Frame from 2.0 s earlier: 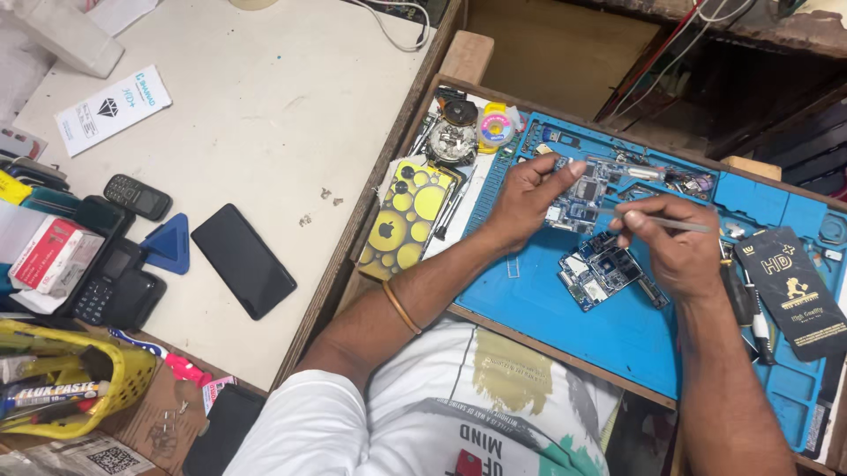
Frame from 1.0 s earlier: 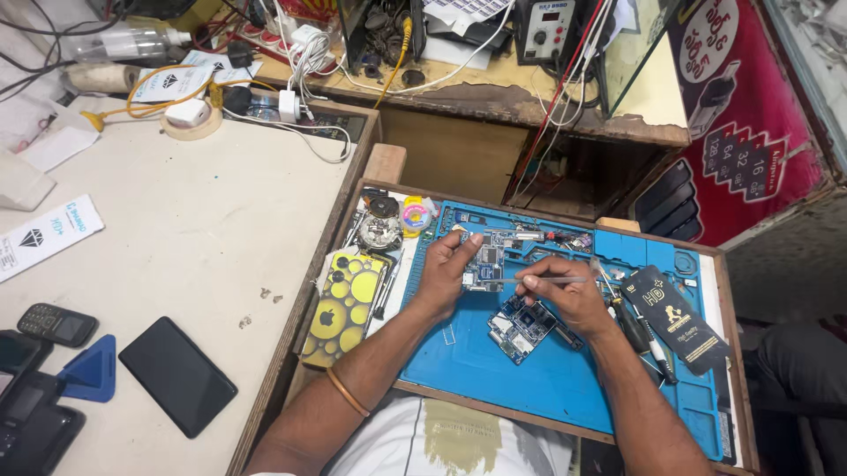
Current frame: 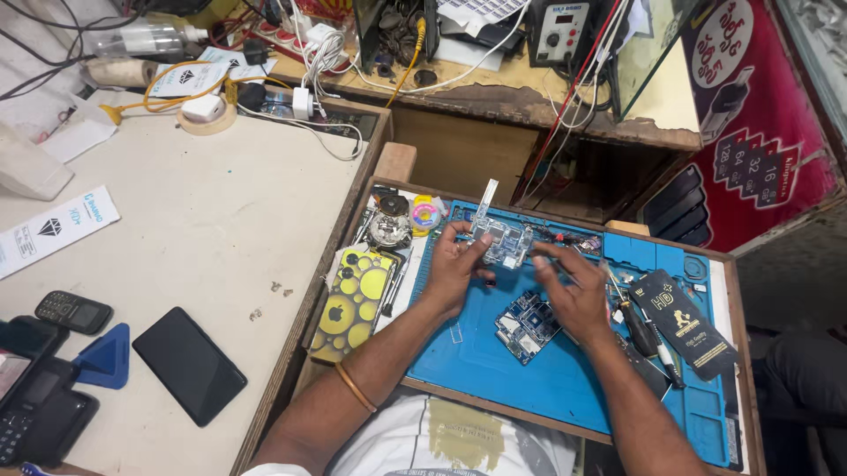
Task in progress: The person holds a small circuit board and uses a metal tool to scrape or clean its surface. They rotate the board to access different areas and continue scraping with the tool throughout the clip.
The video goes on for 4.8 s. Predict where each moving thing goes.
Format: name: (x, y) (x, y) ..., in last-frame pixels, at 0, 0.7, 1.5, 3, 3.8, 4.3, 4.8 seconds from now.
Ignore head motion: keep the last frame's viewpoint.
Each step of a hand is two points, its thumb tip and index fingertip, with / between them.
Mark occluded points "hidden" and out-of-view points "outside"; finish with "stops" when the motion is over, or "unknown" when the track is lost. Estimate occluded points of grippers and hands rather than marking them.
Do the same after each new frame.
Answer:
small blue circuit board: (502, 242) (523, 255) (519, 248) (521, 247) (518, 257) (520, 257) (525, 253)
metal tweezers: (561, 274) (577, 265) (566, 271) (573, 275) (541, 236) (540, 237) (547, 233)
left hand: (487, 238)/(475, 229) (525, 280)/(518, 246) (517, 269)/(513, 251) (518, 276)/(506, 235) (508, 273)/(505, 248) (505, 273)/(504, 238) (506, 265)/(505, 238)
right hand: (539, 262)/(538, 245) (553, 252)/(548, 251) (544, 259)/(540, 260) (549, 264)/(541, 268) (539, 278)/(537, 246) (541, 277)/(539, 250) (546, 273)/(544, 244)

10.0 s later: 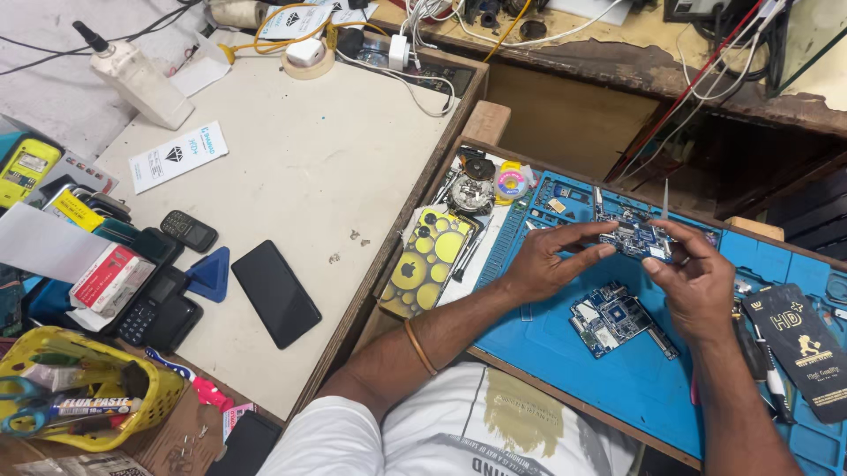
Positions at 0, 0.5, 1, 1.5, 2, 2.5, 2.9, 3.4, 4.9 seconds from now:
metal tweezers: (664, 214) (664, 213) (660, 215) (664, 214) (665, 213) (669, 211) (676, 214) (686, 212) (680, 216)
right hand: (644, 264)/(655, 223) (653, 260)/(655, 224) (652, 259)/(652, 225) (650, 260)/(654, 222) (649, 262)/(655, 223) (648, 261)/(658, 221) (653, 263)/(668, 226) (652, 261)/(676, 221) (641, 261)/(668, 227)

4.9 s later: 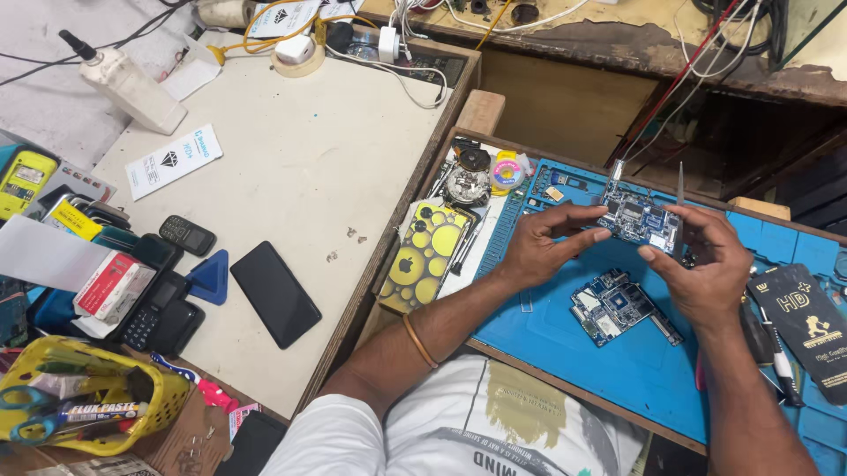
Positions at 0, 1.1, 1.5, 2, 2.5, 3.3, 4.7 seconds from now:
left hand: (600, 240)/(605, 215) (597, 236)/(604, 212) (598, 237)/(602, 218) (599, 239)/(603, 215) (596, 234)/(601, 209) (596, 233)/(600, 206) (605, 241)/(589, 185)

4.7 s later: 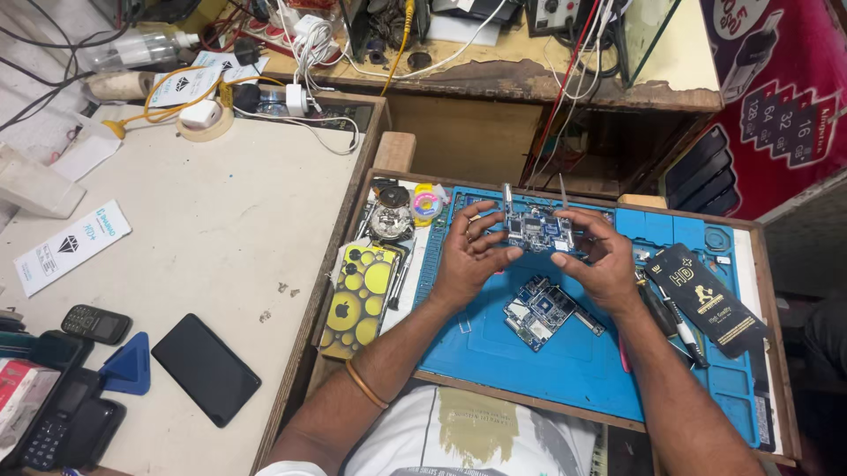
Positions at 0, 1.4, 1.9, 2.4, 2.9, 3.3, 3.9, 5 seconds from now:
metal tweezers: (565, 204) (544, 218) stops
right hand: (553, 256)/(559, 215) (544, 266)/(543, 228) stops

